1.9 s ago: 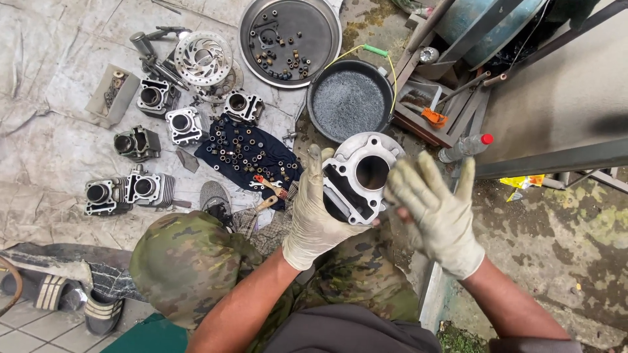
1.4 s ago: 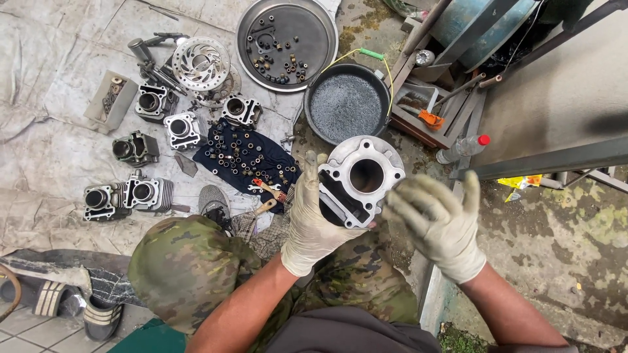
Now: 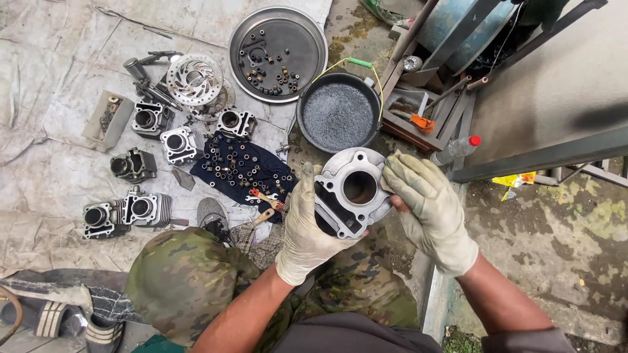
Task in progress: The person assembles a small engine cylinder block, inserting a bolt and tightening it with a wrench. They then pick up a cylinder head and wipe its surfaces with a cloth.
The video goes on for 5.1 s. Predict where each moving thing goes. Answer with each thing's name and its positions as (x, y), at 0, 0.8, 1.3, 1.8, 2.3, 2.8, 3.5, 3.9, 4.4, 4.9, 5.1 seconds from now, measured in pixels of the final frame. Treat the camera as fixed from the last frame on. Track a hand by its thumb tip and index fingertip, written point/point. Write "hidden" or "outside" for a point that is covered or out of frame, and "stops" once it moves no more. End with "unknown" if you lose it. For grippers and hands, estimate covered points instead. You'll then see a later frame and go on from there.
silver finned engine cylinder block: (351, 193) (357, 189) (352, 193) (357, 190) (353, 192) (339, 184) (346, 185) (351, 191) stops
small dark piece of sandpaper: (387, 183) (330, 185) hidden hidden hidden hidden (381, 183) (347, 232) hidden hidden hidden
left hand: (369, 227)/(308, 166) (370, 223)/(310, 171) (362, 216)/(308, 168) (360, 221)/(312, 178) (356, 219)/(302, 170) (360, 222)/(292, 157) (346, 210)/(306, 162) (364, 232)/(305, 169) (365, 228)/(311, 167) (367, 222)/(310, 166) (369, 228)/(309, 163)
right hand: (388, 193)/(379, 174) (342, 205)/(332, 173) (351, 193)/(337, 166) (328, 214)/(311, 191) (356, 241)/(325, 214) (377, 224)/(360, 198) (381, 212)/(368, 185) (395, 197)/(360, 200) (387, 213)/(371, 193) (387, 212)/(369, 180) (398, 197)/(384, 169)

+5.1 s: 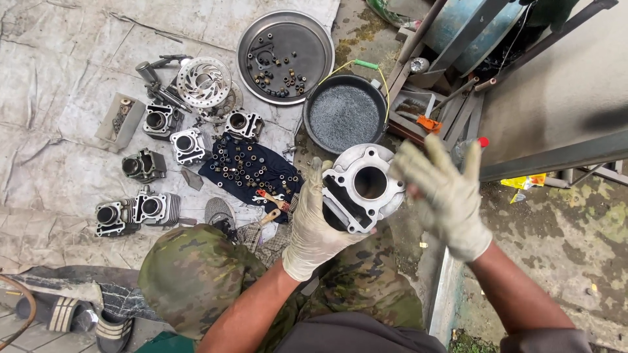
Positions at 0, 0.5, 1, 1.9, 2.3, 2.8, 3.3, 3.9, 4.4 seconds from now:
small dark piece of sandpaper: hidden (345, 209) (340, 200) (336, 218) (332, 187) (335, 216) (354, 184) (376, 145) (429, 175)
left hand: (376, 228)/(317, 163) (352, 206)/(313, 162) (363, 216)/(313, 163) (352, 207)/(327, 167) (371, 223)/(332, 169) (351, 208)/(320, 164) (371, 226)/(325, 167) (375, 226)/(327, 168) (358, 219)/(314, 162)
right hand: (405, 197)/(391, 170) (360, 248)/(337, 220) (346, 252)/(337, 208) (356, 226)/(332, 210) (341, 204)/(323, 181) (374, 229)/(335, 214) (387, 191)/(351, 166) (389, 165)/(365, 142) (438, 195)/(430, 178)

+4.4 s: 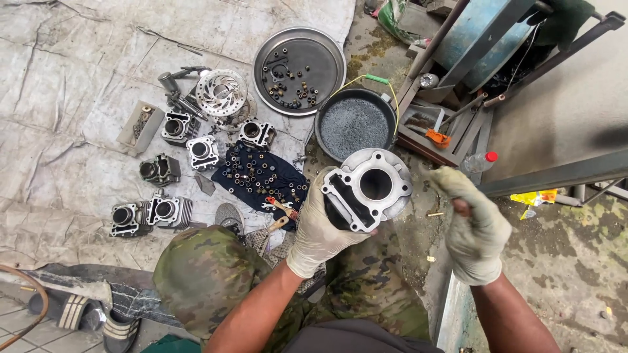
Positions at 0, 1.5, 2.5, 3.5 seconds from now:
silver finned engine cylinder block: (366, 191) (345, 182) (358, 188) (350, 199)
small dark piece of sandpaper: (434, 180) (391, 168) (397, 171) (387, 177)
left hand: (364, 222)/(324, 166) (323, 184)/(309, 166) (371, 235)/(332, 170) (358, 256)/(315, 172)
right hand: (442, 200)/(434, 184) (393, 177)/(393, 160) (404, 180)/(404, 164) (397, 197)/(395, 183)

